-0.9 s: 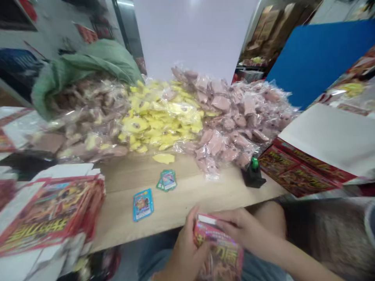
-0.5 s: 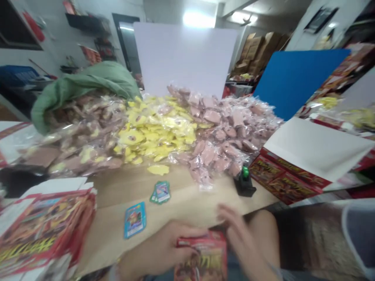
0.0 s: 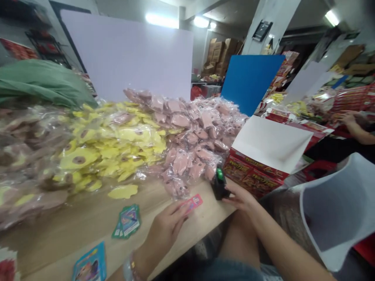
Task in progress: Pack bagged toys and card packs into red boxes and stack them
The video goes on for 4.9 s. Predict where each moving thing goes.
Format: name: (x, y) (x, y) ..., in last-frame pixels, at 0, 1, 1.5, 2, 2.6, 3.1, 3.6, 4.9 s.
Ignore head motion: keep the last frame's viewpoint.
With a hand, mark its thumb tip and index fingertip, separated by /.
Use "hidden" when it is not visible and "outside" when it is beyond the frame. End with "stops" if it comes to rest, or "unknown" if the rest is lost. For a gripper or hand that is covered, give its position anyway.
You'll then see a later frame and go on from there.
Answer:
red printed toy box: (190, 206) (186, 210) (184, 211) (228, 149) (252, 133) stops
red printed toy box: outside outside outside (141, 213) (246, 179) (205, 232) outside (178, 249)

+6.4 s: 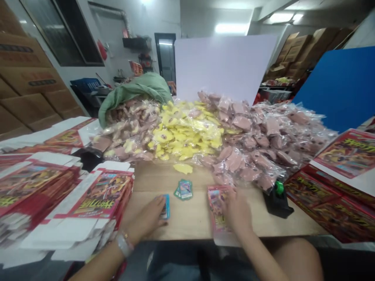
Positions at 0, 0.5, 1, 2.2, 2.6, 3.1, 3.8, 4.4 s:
red printed toy box: (221, 211) (225, 212) (225, 212) (234, 215) (224, 182) (220, 190) (222, 206) (242, 240)
blue card pack: (164, 207) (161, 205) (162, 204) hidden (266, 149) (252, 190) (257, 213) hidden
bagged pink toy: hidden hidden hidden hidden (266, 161) (255, 194) (257, 215) hidden
left hand: (168, 219)/(172, 200) (163, 211)/(167, 212) (166, 211)/(169, 210) (226, 222)/(254, 217) (229, 195)/(232, 167) (226, 204)/(231, 173) (227, 221)/(229, 186) (248, 252)/(232, 202)
right hand: (217, 196)/(220, 186) (187, 198)/(183, 190) (188, 193)/(187, 198) unknown

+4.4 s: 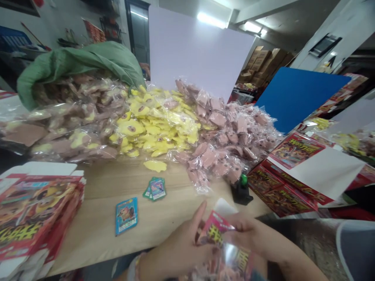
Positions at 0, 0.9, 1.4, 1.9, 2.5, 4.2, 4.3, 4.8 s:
red printed toy box: (216, 246) (208, 262) (210, 273) (218, 201) (215, 201) (208, 189) stops
red printed toy box: (32, 215) (32, 215) (32, 215) (32, 215) (32, 215) (38, 218) (40, 218) (33, 219)
left hand: (221, 258)/(207, 203) (203, 250)/(190, 220) (199, 278)/(188, 219) (213, 206)/(223, 198) (210, 202)/(217, 187) (76, 198)/(40, 171) (75, 196)/(48, 172) (83, 194)/(54, 167)
right hand: (220, 233)/(212, 238) (223, 234)/(209, 235) (210, 246)/(193, 247) (253, 191)/(251, 192) (229, 201)/(230, 215) (207, 183)/(212, 182) stops

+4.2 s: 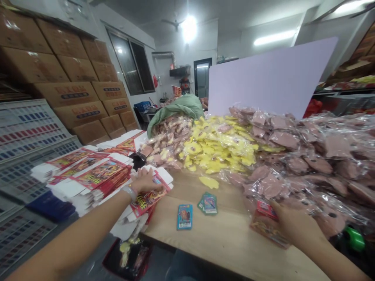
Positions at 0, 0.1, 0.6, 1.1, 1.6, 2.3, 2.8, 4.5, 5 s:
red printed toy box: (270, 222) (270, 222) (270, 224) (266, 209) hidden outside outside stops
red printed toy box: (148, 194) (148, 194) (146, 194) hidden hidden outside outside outside (281, 247)
right hand: (266, 212)/(274, 214) (267, 212)/(275, 215) (266, 211)/(275, 214) (260, 201)/(273, 203) unknown

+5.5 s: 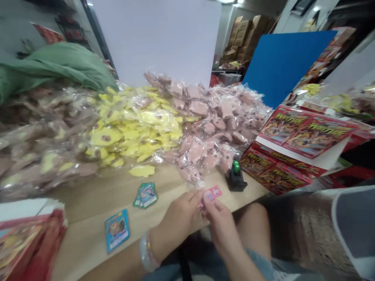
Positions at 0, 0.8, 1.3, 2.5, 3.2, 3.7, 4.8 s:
red printed toy box: (211, 195) (179, 219) (179, 219) (195, 193) (181, 219) outside (181, 244)
blue card pack: (117, 229) (115, 231) (113, 230) (236, 156) hidden hidden hidden
left hand: (198, 205)/(206, 191) (118, 245)/(121, 227) (106, 239)/(116, 224) (203, 215)/(207, 174) (205, 229)/(193, 183) outside/(199, 253) (181, 223)/(194, 214)
right hand: (212, 198)/(212, 212) (148, 209)/(139, 201) (141, 194)/(140, 197) (239, 154)/(237, 152) (206, 214)/(199, 215) (233, 242)/(210, 243) (244, 196)/(244, 186)

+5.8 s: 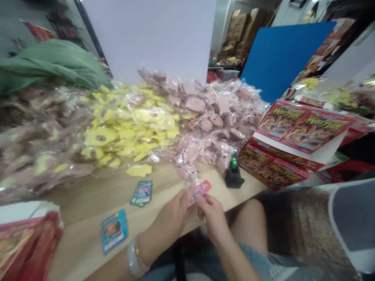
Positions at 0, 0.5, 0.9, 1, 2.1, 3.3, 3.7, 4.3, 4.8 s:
red printed toy box: (200, 192) (190, 198) (196, 201) (194, 200) (328, 123) (354, 134) stops
red printed toy box: (15, 250) (15, 250) (12, 259) (11, 262) (223, 165) (219, 256) (214, 256) (204, 278) (204, 199)
left hand: (189, 209)/(195, 186) (46, 237)/(18, 215) unknown
right hand: (198, 199)/(201, 215) (189, 197)/(191, 189) (194, 196)/(196, 191) (195, 196)/(197, 190) (323, 122)/(337, 117) (233, 227)/(213, 216) (207, 249)/(194, 236) outside/(188, 257) (234, 172)/(234, 175)

